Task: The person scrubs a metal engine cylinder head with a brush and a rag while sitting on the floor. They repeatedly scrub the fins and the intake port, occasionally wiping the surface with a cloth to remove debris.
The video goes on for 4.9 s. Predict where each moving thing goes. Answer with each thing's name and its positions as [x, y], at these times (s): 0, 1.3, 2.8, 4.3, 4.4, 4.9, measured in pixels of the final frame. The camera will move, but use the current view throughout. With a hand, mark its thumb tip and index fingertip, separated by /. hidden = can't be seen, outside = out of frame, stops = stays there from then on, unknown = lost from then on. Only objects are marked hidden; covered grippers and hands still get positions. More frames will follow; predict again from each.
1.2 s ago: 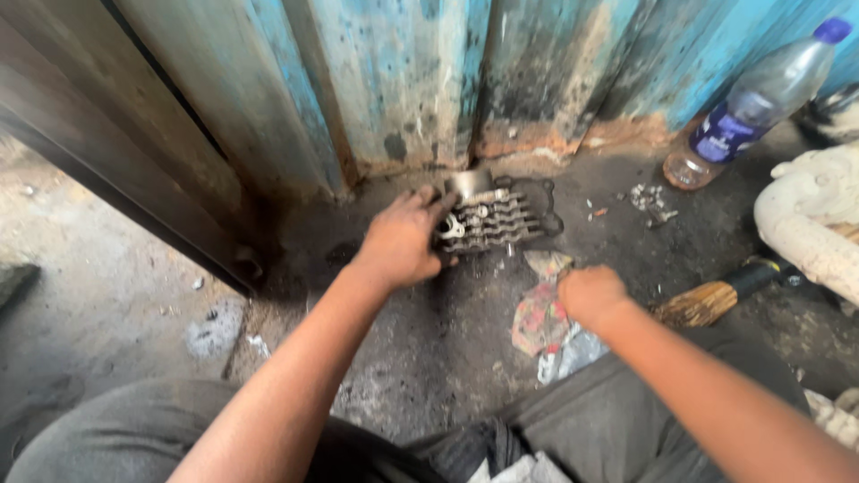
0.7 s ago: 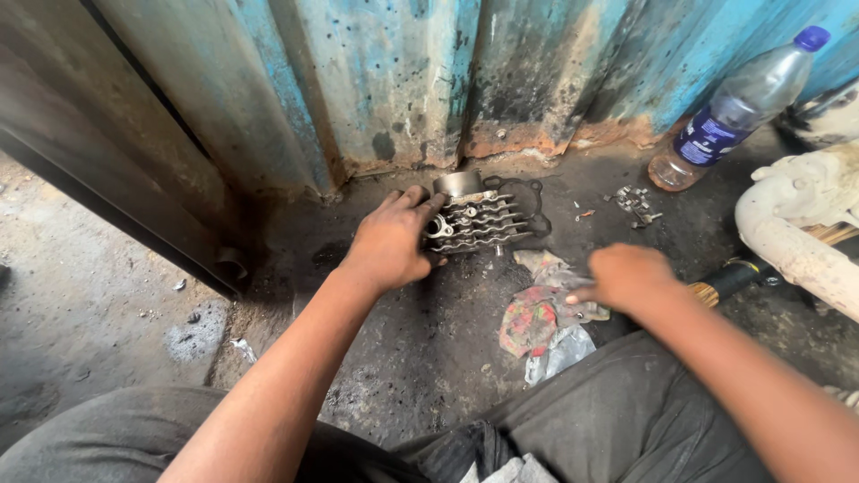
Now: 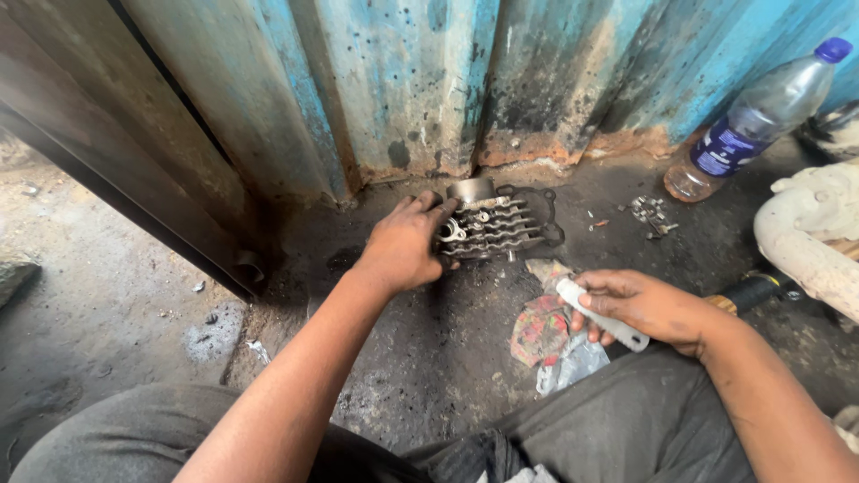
white-handled brush tool: [597, 311] [545, 254] [555, 253] [552, 253] [551, 253] [579, 244]
left hand: [452, 269]/[452, 198] [449, 275]/[459, 209] [455, 276]/[460, 209] [455, 281]/[465, 212] [452, 278]/[464, 211] [441, 283]/[467, 203]
right hand: [580, 299]/[569, 308] [549, 262]/[548, 247] [565, 266]/[553, 252] [562, 270]/[560, 261] [561, 273]/[562, 266] [622, 218]/[602, 219]

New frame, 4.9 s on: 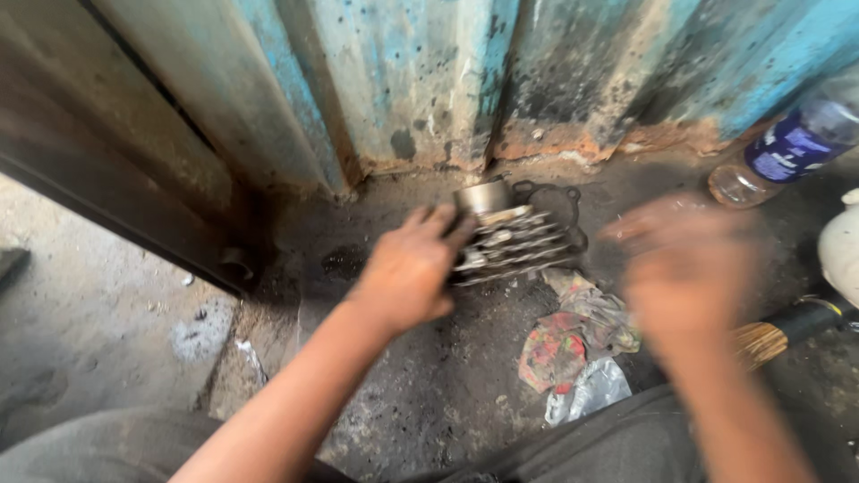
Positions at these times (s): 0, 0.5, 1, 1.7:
white-handled brush tool: [601, 259] [638, 250] [579, 256] [576, 249]
left hand: [438, 300]/[471, 211] [432, 292]/[477, 224] [419, 269]/[468, 205] [426, 271]/[468, 202]
right hand: [658, 239]/[633, 237] [629, 248]/[631, 243] [586, 262]/[578, 253] [590, 275]/[578, 246]

